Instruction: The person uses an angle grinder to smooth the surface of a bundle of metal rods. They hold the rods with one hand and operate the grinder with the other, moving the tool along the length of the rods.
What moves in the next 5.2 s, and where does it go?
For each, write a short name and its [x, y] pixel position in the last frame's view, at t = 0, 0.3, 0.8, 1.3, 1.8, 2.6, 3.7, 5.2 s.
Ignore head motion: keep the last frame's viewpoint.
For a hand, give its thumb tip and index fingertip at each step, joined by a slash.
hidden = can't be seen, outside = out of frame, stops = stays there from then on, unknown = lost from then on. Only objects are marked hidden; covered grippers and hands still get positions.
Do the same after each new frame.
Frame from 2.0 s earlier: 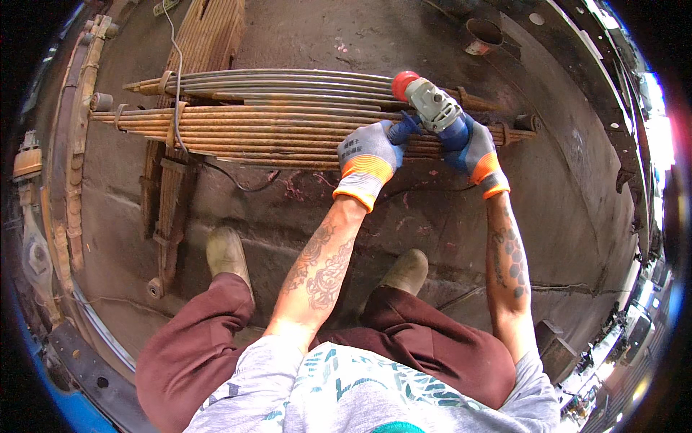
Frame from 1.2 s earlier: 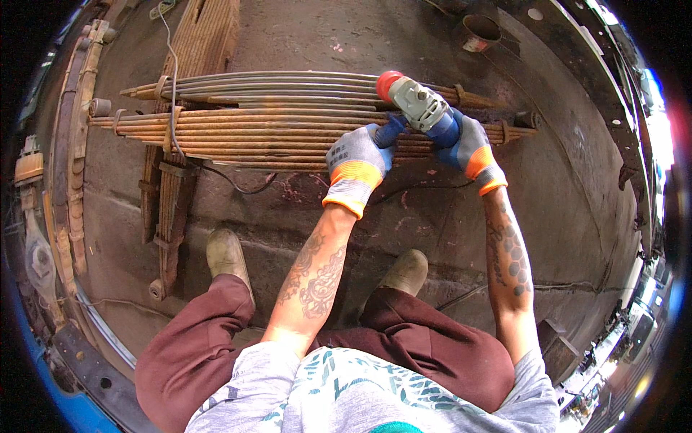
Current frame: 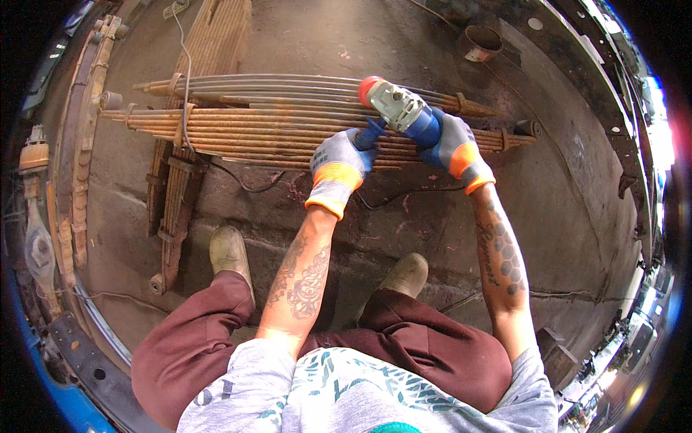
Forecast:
blue and orange angle grinder: [412, 116] [406, 115] [397, 112] [396, 112] [397, 103] [376, 101] [478, 160] [409, 130]
left hand: [378, 141]/[363, 142] [370, 145]/[355, 142] [370, 150]/[355, 145] [371, 162]/[363, 153] [355, 154]/[344, 143] [338, 157]/[327, 147] [413, 182]/[412, 167] [352, 162]/[342, 156]
right hand: [423, 147]/[424, 116] [418, 148]/[419, 116] [423, 148]/[420, 116] [426, 146]/[420, 114] [416, 148]/[412, 110] [406, 143]/[400, 108] [469, 195]/[483, 165] [419, 176]/[426, 137]

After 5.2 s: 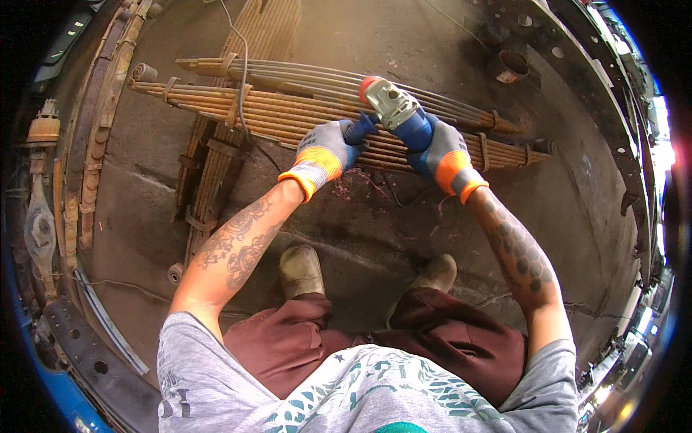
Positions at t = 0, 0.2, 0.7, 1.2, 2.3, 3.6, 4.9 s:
blue and orange angle grinder: [404, 117] [401, 115] [395, 113] [385, 108] [380, 108] [440, 136] [410, 131]
left hand: [362, 137]/[353, 134] [358, 136]/[348, 134] [356, 140]/[342, 137] [346, 139]/[334, 135] [338, 137]/[328, 130] [389, 152]/[387, 144] [365, 150]/[358, 148]
right hand: [411, 151]/[417, 124] [409, 150]/[414, 123] [406, 150]/[412, 123] [398, 145]/[404, 119] [392, 142]/[397, 116] [439, 168]/[447, 149] [418, 166]/[426, 141]

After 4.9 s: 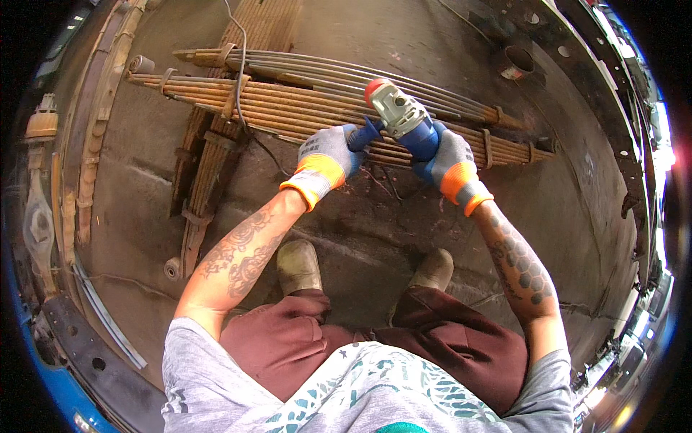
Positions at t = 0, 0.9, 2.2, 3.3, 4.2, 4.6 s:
blue and orange angle grinder: [409, 123] [390, 114] [362, 103] [377, 98] [455, 102] [440, 100]
grinder's black power cord: [240, 117] [240, 117] [240, 117] [240, 117] [167, 114] [156, 150]
left hand: [362, 142]/[356, 141] [343, 130]/[336, 134] [324, 130]/[311, 124] [334, 128]/[325, 120] [129, 67]/[138, 75] [80, 112]/[77, 125]
right hand: [417, 159]/[425, 134] [397, 151]/[406, 125] [372, 139]/[380, 111] [386, 134]/[394, 106] [442, 130]/[454, 118] [416, 131]/[429, 119]

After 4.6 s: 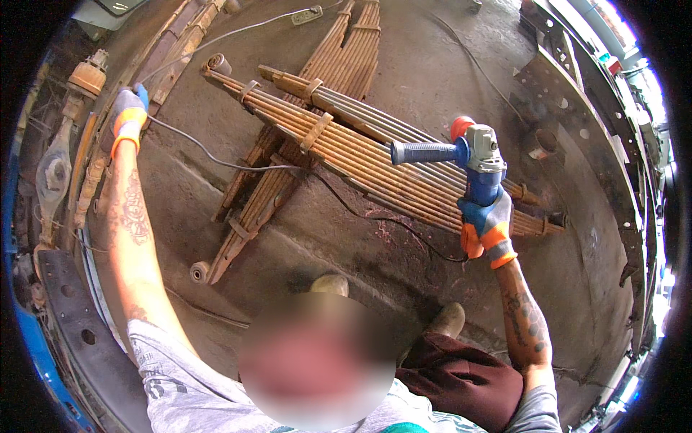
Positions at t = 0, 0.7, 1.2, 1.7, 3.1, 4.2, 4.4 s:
blue and orange angle grinder: [484, 174] [507, 184] [578, 192] [599, 211] [591, 250] [579, 256] [583, 269]
grinder's black power cord: [205, 150] [212, 164] [363, 264] stops
white power strip with extension cable: [306, 15] [306, 15] [306, 15] [306, 15] [299, 14] [346, 2] outside
left hand: [138, 83]/[130, 94] [190, 104]/[184, 112] [364, 129]/[355, 110] [573, 254]/[600, 214] [313, 19]/[313, 12] outside outside
right hand: [461, 198]/[472, 188] [479, 199]/[490, 193] [567, 199]/[558, 196] [600, 207]/[593, 197] [602, 242]/[585, 242] [588, 250]/[568, 249] [594, 273]/[574, 273]

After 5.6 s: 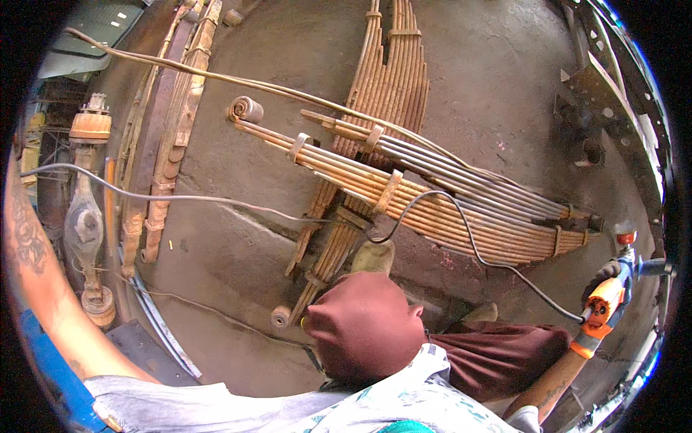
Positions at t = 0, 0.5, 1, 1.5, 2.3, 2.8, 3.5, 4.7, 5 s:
blue and orange angle grinder: [619, 277] [637, 308] [631, 338] [609, 244] [596, 214] [575, 262] [537, 240] [509, 224] [498, 216]
grinder's black power cord: hidden [276, 202] [318, 179] [450, 225] [363, 288] [356, 279] stops
right hand: [626, 282]/[617, 270] [641, 310]/[634, 297] [639, 333]/[635, 318] [613, 248]/[601, 236] [592, 219]/[582, 205] [569, 259]/[563, 251] [526, 253]/[539, 237] [505, 246]/[514, 226] [497, 241]/[507, 220]

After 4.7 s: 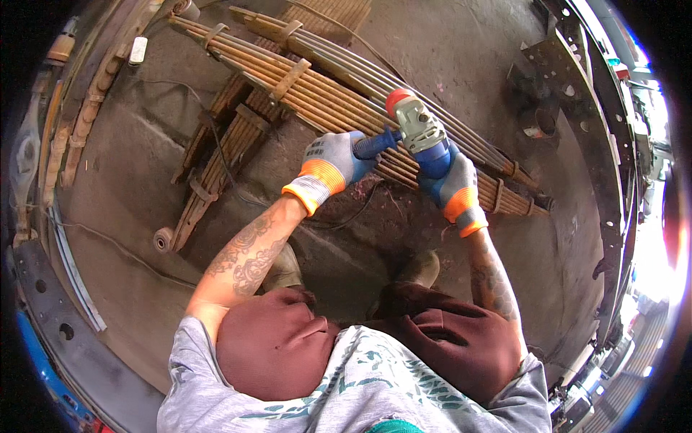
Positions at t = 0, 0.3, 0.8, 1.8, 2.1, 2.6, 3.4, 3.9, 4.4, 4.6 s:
blue and orange angle grinder: [428, 143] [415, 130] [401, 123] [405, 121] [402, 124] [401, 121] [402, 114] [404, 117] [395, 111] [396, 113]
left hand: [377, 157]/[363, 149] [360, 150]/[343, 136] [359, 137]/[337, 131] [360, 139]/[335, 128] [358, 140]/[339, 130] [355, 139]/[330, 123] [354, 134]/[334, 121] [356, 134]/[331, 120] [350, 129]/[331, 119] [351, 131]/[332, 123]
right hand: [423, 172]/[435, 152] [412, 163]/[426, 142] [401, 155]/[416, 134] [402, 152]/[418, 128] [401, 155]/[416, 129] [402, 150]/[414, 127] [399, 150]/[412, 123] [400, 151]/[414, 123] [394, 146]/[408, 122] [395, 147]/[407, 125]

